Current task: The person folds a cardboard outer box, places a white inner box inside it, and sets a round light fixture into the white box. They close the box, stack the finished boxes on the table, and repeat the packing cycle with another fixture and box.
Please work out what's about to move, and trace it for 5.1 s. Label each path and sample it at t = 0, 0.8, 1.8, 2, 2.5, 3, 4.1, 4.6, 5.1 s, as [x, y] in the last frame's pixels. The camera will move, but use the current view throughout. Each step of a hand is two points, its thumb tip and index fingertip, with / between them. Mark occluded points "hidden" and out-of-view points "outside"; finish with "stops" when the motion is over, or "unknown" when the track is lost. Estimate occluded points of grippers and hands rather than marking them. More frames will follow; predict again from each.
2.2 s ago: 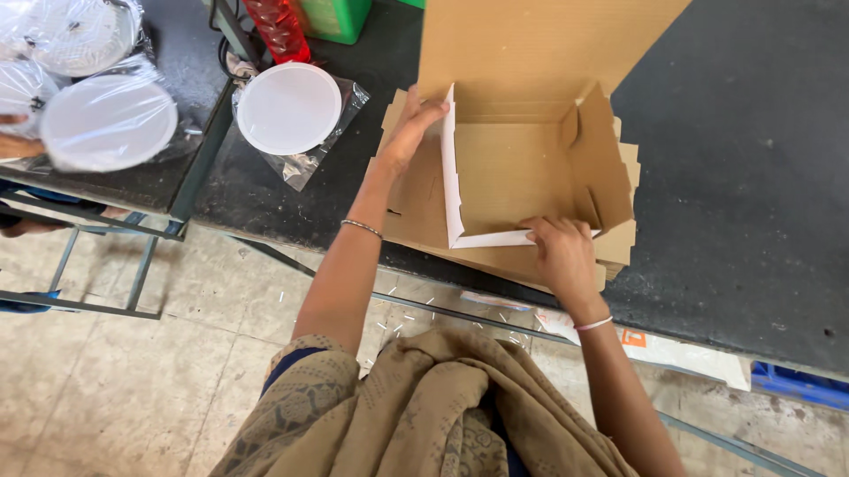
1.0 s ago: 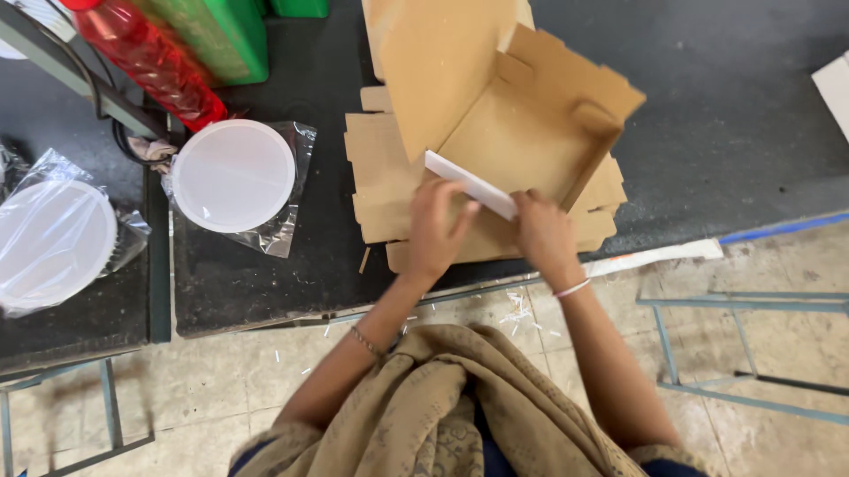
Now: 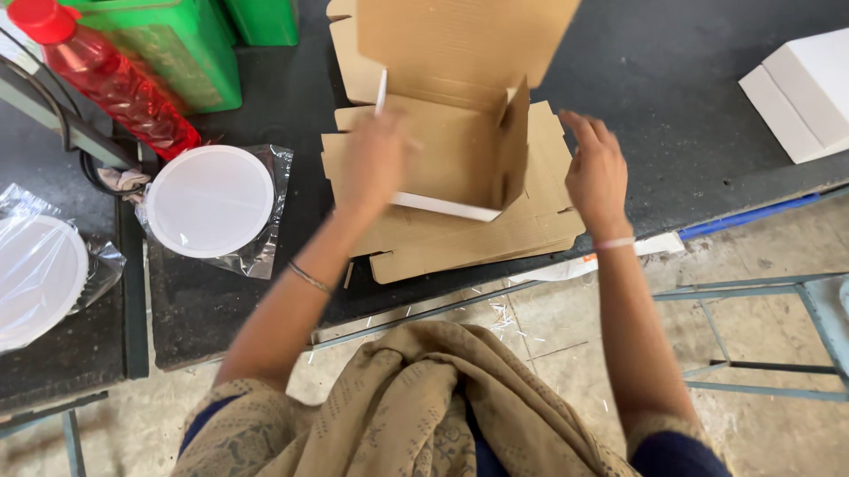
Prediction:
white and brown cardboard box: [444, 146] [454, 158] [450, 149] [442, 148] [441, 147] [444, 155] [456, 172] [474, 176] [474, 176]
round white light fixture in plastic: [211, 201] [211, 201] [211, 201] [211, 201] [211, 201] [211, 201] [208, 160] [489, 161] [462, 175]
left hand: [402, 148]/[407, 122] [459, 217]/[440, 222] [459, 236]/[460, 225] [455, 229]/[445, 224] [447, 214]/[453, 188] [475, 210]/[454, 213] [184, 163]/[142, 168] [445, 170]/[468, 151] [404, 104]/[388, 95]
right hand: [582, 151]/[564, 113] [537, 207]/[523, 169] [535, 191]/[512, 188] [523, 192]/[512, 190] [509, 182]/[487, 166] [477, 213]/[488, 193] [518, 194]/[517, 185] [578, 209]/[575, 201] [567, 116]/[575, 98]

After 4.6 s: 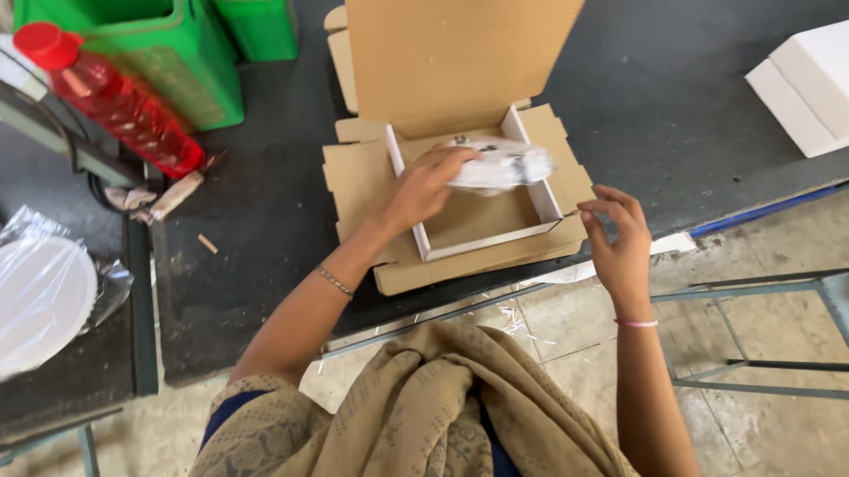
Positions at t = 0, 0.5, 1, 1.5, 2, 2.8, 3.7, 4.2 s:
white and brown cardboard box: [475, 192] [475, 192] [477, 171] [479, 183] [473, 172] [475, 96] stops
round white light fixture in plastic: [494, 166] [466, 180] [466, 180] hidden hidden hidden hidden hidden
left hand: [448, 176]/[471, 157] [405, 112]/[388, 103] [380, 40]/[355, 1] [403, 208]/[411, 184] [437, 253]/[416, 196] [371, 12]/[355, 31] outside/[370, 10] [396, 93]/[391, 75]
right hand: [586, 212]/[583, 203] [572, 117]/[579, 99] [530, 47]/[538, 29] [544, 177]/[522, 153] [540, 229]/[529, 159] [572, 15]/[577, 23] [575, 26]/[570, 2] [557, 86]/[562, 58]

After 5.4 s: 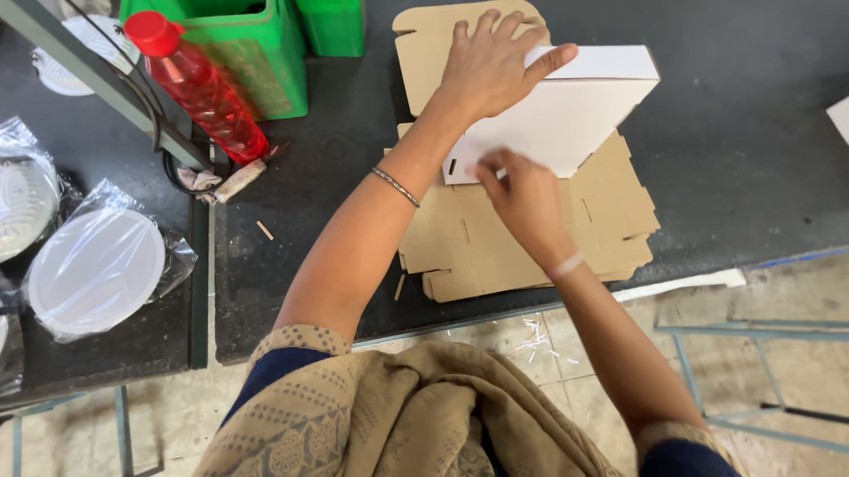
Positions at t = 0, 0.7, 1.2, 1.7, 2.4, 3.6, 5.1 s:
white and brown cardboard box: [557, 113] [537, 124] [829, 159] outside outside outside outside
white and brown cardboard box: [497, 219] [497, 219] [497, 219] [497, 219] [497, 219] [469, 186] [512, 176]
left hand: [567, 58]/[541, 33] [541, 125]/[521, 69] [815, 241]/outside [848, 198]/outside outside [409, 257]/[377, 245] [421, 260]/[381, 242]
right hand: [477, 169]/[488, 167] [488, 261]/[476, 262] outside outside [819, 314]/[812, 309] [708, 202]/[710, 185] [646, 191]/[655, 172]

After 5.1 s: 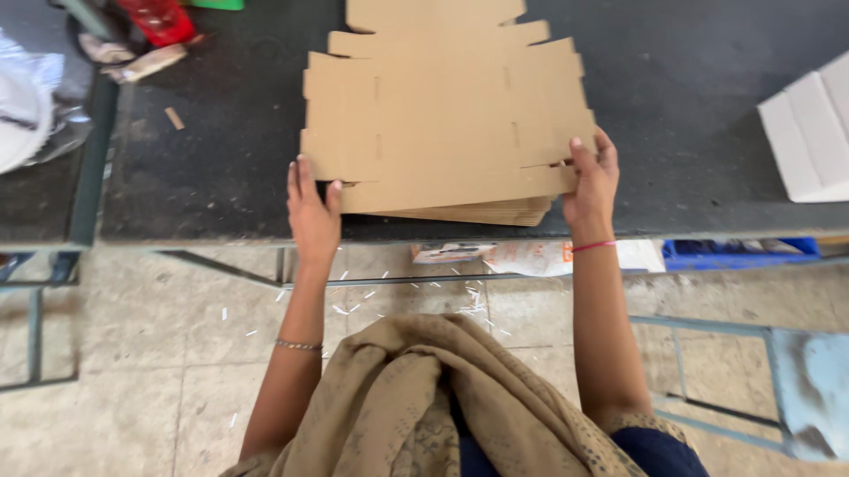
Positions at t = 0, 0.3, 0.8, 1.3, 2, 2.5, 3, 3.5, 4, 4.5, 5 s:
white and brown cardboard box: [444, 113] [455, 114] [437, 129] [435, 130] [434, 135] [439, 134] [432, 142] [434, 130] [431, 126] [452, 130] [447, 139]
left hand: [337, 182]/[297, 155] [326, 202]/[293, 193] [360, 180]/[346, 153] [400, 134]/[396, 128] [403, 100]/[393, 69] [406, 47]/[394, 59] [281, 94]/[297, 88] [417, 256]/[408, 225] [386, 214]/[380, 180] [356, 18]/[373, 59] [341, 37]/[371, 46]
right hand: [571, 147]/[584, 132] [569, 167]/[570, 150] [544, 172]/[551, 154] [510, 129]/[487, 132] [451, 108]/[467, 81] [471, 46]/[472, 62] [590, 88]/[545, 96] [458, 260]/[467, 235] [461, 212]/[447, 204] [478, 200]/[472, 195] [472, 203]/[462, 196]

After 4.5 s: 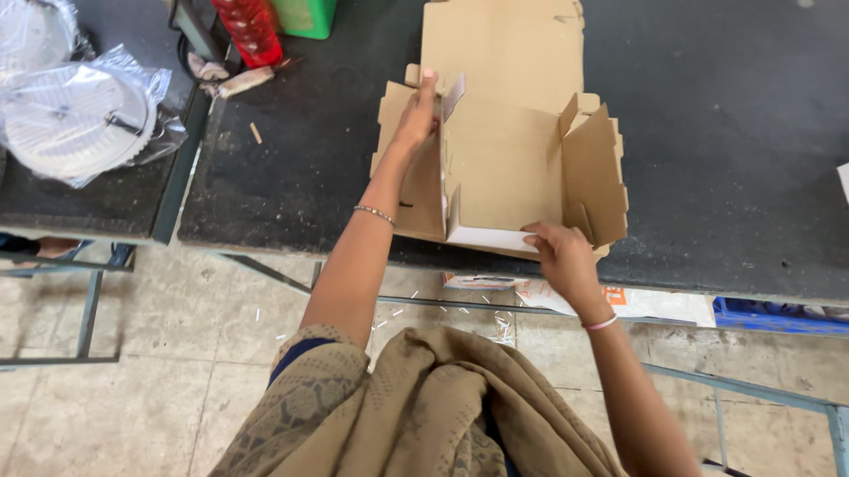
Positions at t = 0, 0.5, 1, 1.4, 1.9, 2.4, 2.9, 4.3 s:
white and brown cardboard box: [511, 166] [507, 174] [513, 172] [512, 173] [506, 167] [516, 141] [516, 142] [503, 161]
left hand: [433, 55]/[440, 92] [418, 72]/[442, 80] [449, 135]/[437, 115] [455, 144]/[434, 115] [450, 140]/[415, 114] [505, 200]/[496, 188] [507, 208]/[477, 190] [509, 234]/[467, 235]
right hand: [532, 237]/[526, 231] [525, 239]/[516, 232] [496, 246]/[474, 235] [484, 251]/[501, 242] [469, 239]/[475, 219] [504, 212]/[518, 205] [499, 204]/[514, 209] [572, 228]/[560, 207]

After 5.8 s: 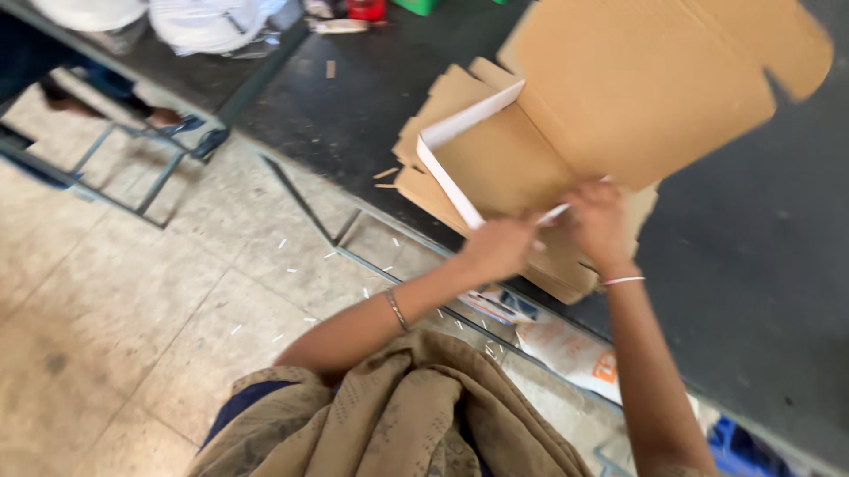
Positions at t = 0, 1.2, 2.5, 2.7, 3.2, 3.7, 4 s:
white and brown cardboard box: [507, 162] [550, 160] [550, 160] [550, 160] [550, 162] [546, 153] [545, 169]
round white light fixture in plastic: [206, 19] [240, 19] [601, 141] [552, 164] [539, 168] [539, 168] hidden
left hand: [533, 248]/[535, 223] [226, 23]/[207, 11] [439, 82]/[442, 59] [481, 79]/[479, 56] [604, 3]/outside [539, 66]/[566, 37] [477, 152]/[505, 135]
right hand: [562, 213]/[565, 200] [324, 96]/[339, 84] [653, 157]/[694, 158] [603, 176]/[629, 174] [714, 135]/[737, 132] [655, 168]/[675, 136] [588, 235]/[606, 206]

